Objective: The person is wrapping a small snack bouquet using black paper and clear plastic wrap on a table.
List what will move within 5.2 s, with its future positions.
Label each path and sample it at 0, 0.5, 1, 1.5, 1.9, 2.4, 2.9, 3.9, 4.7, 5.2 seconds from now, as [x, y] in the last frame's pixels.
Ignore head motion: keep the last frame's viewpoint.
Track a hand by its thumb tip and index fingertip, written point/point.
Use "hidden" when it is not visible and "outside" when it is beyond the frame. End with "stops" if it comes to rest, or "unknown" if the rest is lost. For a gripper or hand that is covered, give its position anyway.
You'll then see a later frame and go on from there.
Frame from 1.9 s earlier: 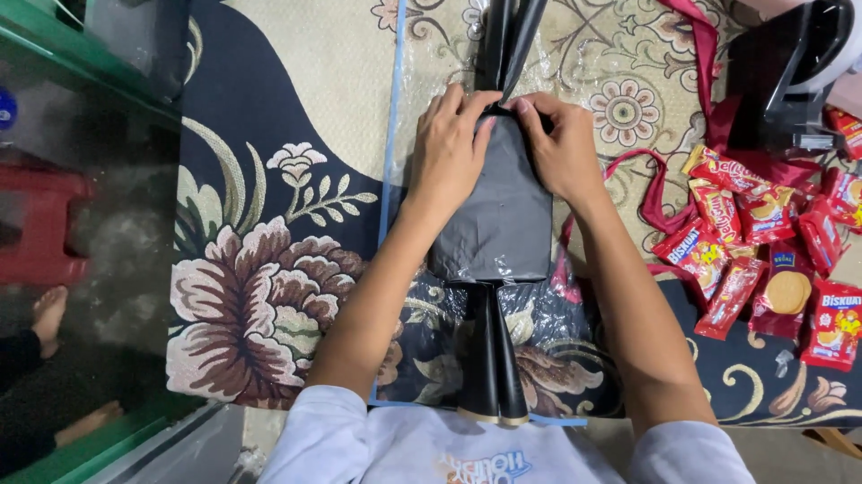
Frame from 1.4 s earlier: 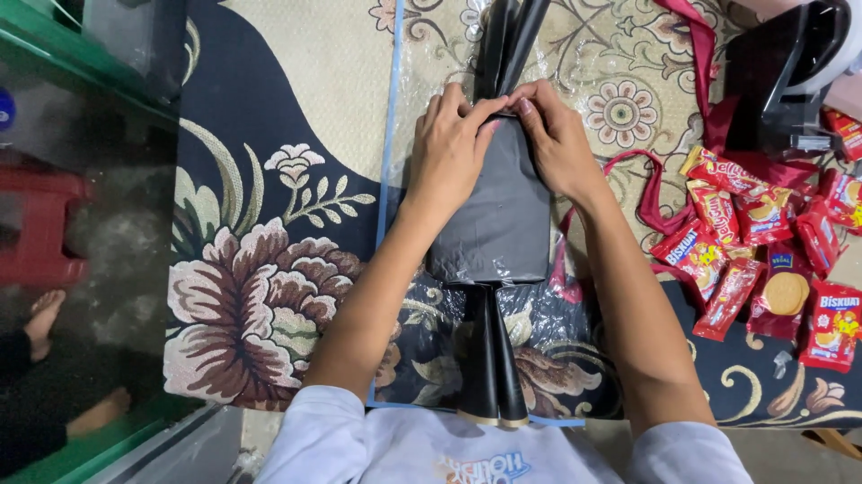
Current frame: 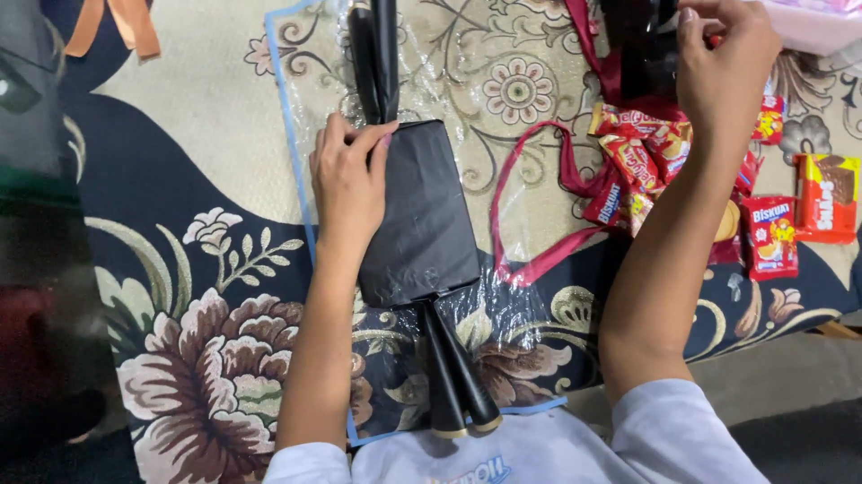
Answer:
piece of clear tape: hidden hidden [719, 73] [707, 82] [706, 85] [708, 81] [617, 94] [409, 124] [414, 127] [407, 129]
right hand: [690, 11]/[680, 8] [693, 42]/[687, 60] [716, 71]/[716, 96] [695, 94]/[700, 100] [698, 91]/[704, 105] [709, 91]/[704, 96] outside [428, 108]/[406, 128] [421, 119]/[414, 97] [434, 94]/[409, 107]

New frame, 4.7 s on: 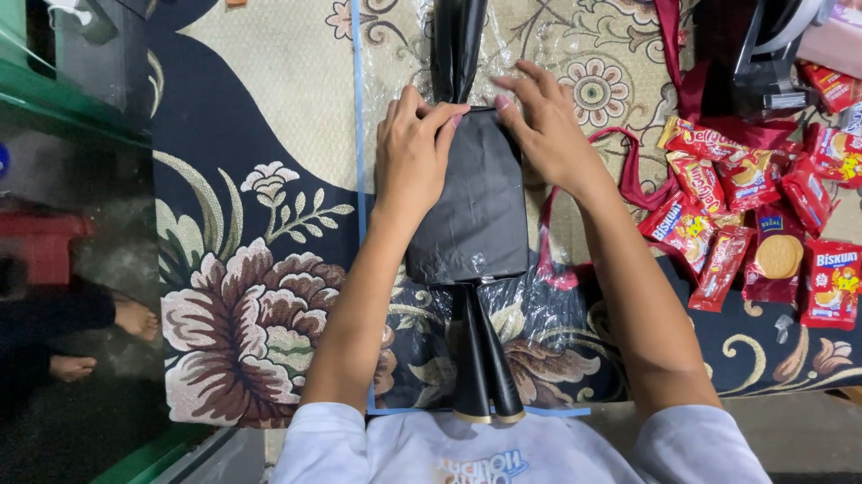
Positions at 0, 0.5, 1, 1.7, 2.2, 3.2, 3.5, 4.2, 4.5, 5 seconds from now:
left hand: [452, 119]/[464, 108] [453, 118]/[462, 107] [453, 117]/[462, 107] [452, 118]/[463, 107] [453, 118]/[464, 106] [476, 127]/[462, 109] [475, 126]/[463, 110] [475, 127]/[463, 111] [475, 126]/[465, 108] [441, 122]/[428, 110]
right hand: [499, 101]/[492, 80] [524, 75]/[490, 87] [493, 104]/[482, 99] [505, 103]/[502, 90] [503, 91]/[478, 98] [496, 99]/[480, 102] [494, 102]/[482, 106] [497, 99]/[475, 107] [491, 102]/[474, 102] [482, 117]/[470, 106]

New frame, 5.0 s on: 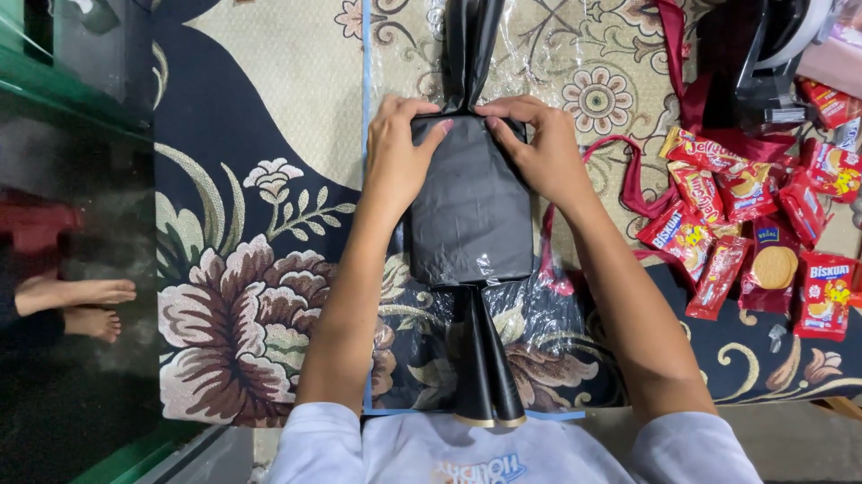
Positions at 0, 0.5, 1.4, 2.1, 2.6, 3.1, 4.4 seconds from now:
piece of clear tape: hidden hidden hidden [804, 86] [791, 119] [789, 126] [788, 126]
left hand: [448, 124]/[435, 111] [435, 119]/[434, 122] [428, 118]/[429, 120] stops
right hand: [489, 121]/[477, 110] [503, 108]/[490, 87] [796, 91]/[777, 110] [805, 80]/[789, 104] [785, 122]/[775, 132] [777, 132]/[780, 135] [780, 136]/[784, 142]

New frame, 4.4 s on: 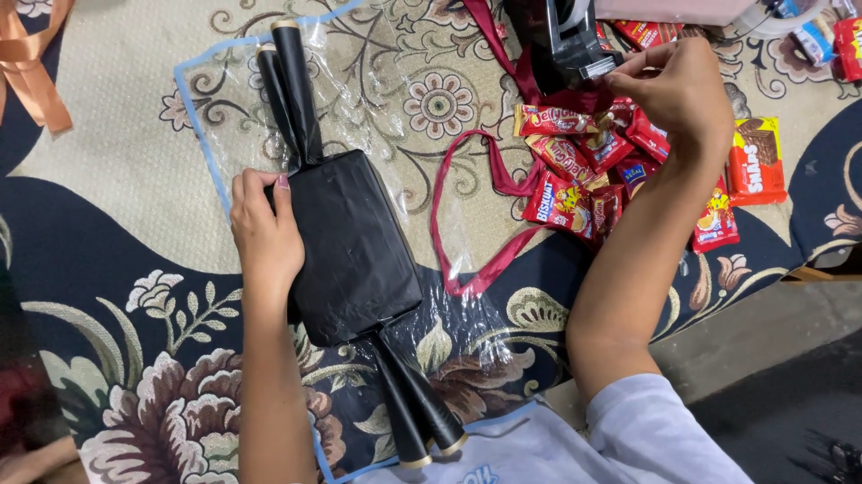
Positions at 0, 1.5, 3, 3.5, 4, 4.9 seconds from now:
piece of clear tape: [613, 71] [273, 184] [277, 181] [283, 178] [276, 179] [286, 179]
right hand: [611, 82]/[616, 86] [287, 186]/[273, 193] [284, 176]/[281, 176] [276, 182]/[262, 158] [289, 180]/[281, 173] [297, 176]/[285, 160]

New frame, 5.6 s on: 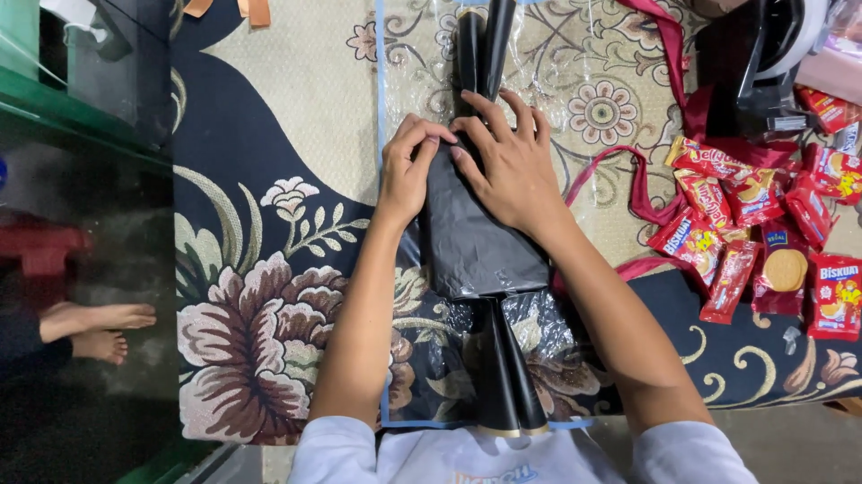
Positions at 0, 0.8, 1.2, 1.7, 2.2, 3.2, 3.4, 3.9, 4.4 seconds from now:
left hand: [435, 135]/[453, 142] [432, 131]/[437, 120] [430, 134]/[427, 116] [433, 131]/[444, 124] [432, 131]/[445, 124] [409, 138]/[398, 103] [402, 142]/[396, 103] [434, 155]/[410, 97] [411, 151]/[410, 99]
right hand: [454, 151]/[457, 131] [456, 148]/[451, 134] [454, 150]/[453, 136] [455, 150]/[452, 134] [457, 151]/[450, 135] [428, 189]/[414, 141] [422, 197]/[411, 154] [414, 228]/[422, 211] [419, 222]/[424, 205]

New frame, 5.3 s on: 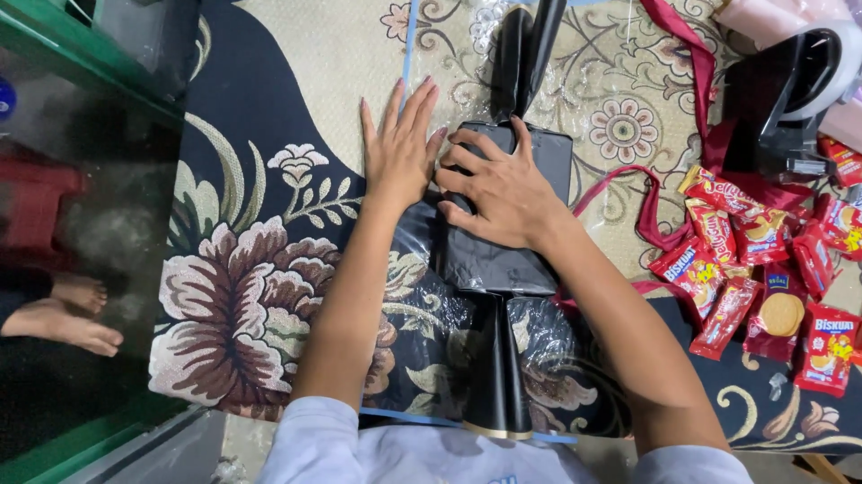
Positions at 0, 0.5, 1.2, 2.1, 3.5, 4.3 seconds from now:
left hand: [445, 130]/[436, 85] [432, 120]/[426, 104] [403, 209]/[378, 202] [429, 213]/[422, 214] [408, 218]/[417, 173] [420, 235]/[406, 163]
right hand: [440, 203]/[448, 191] [564, 144]/[557, 143] [625, 181]/[640, 143] [513, 251]/[541, 180] [530, 229]/[543, 210] [558, 222]/[568, 197]

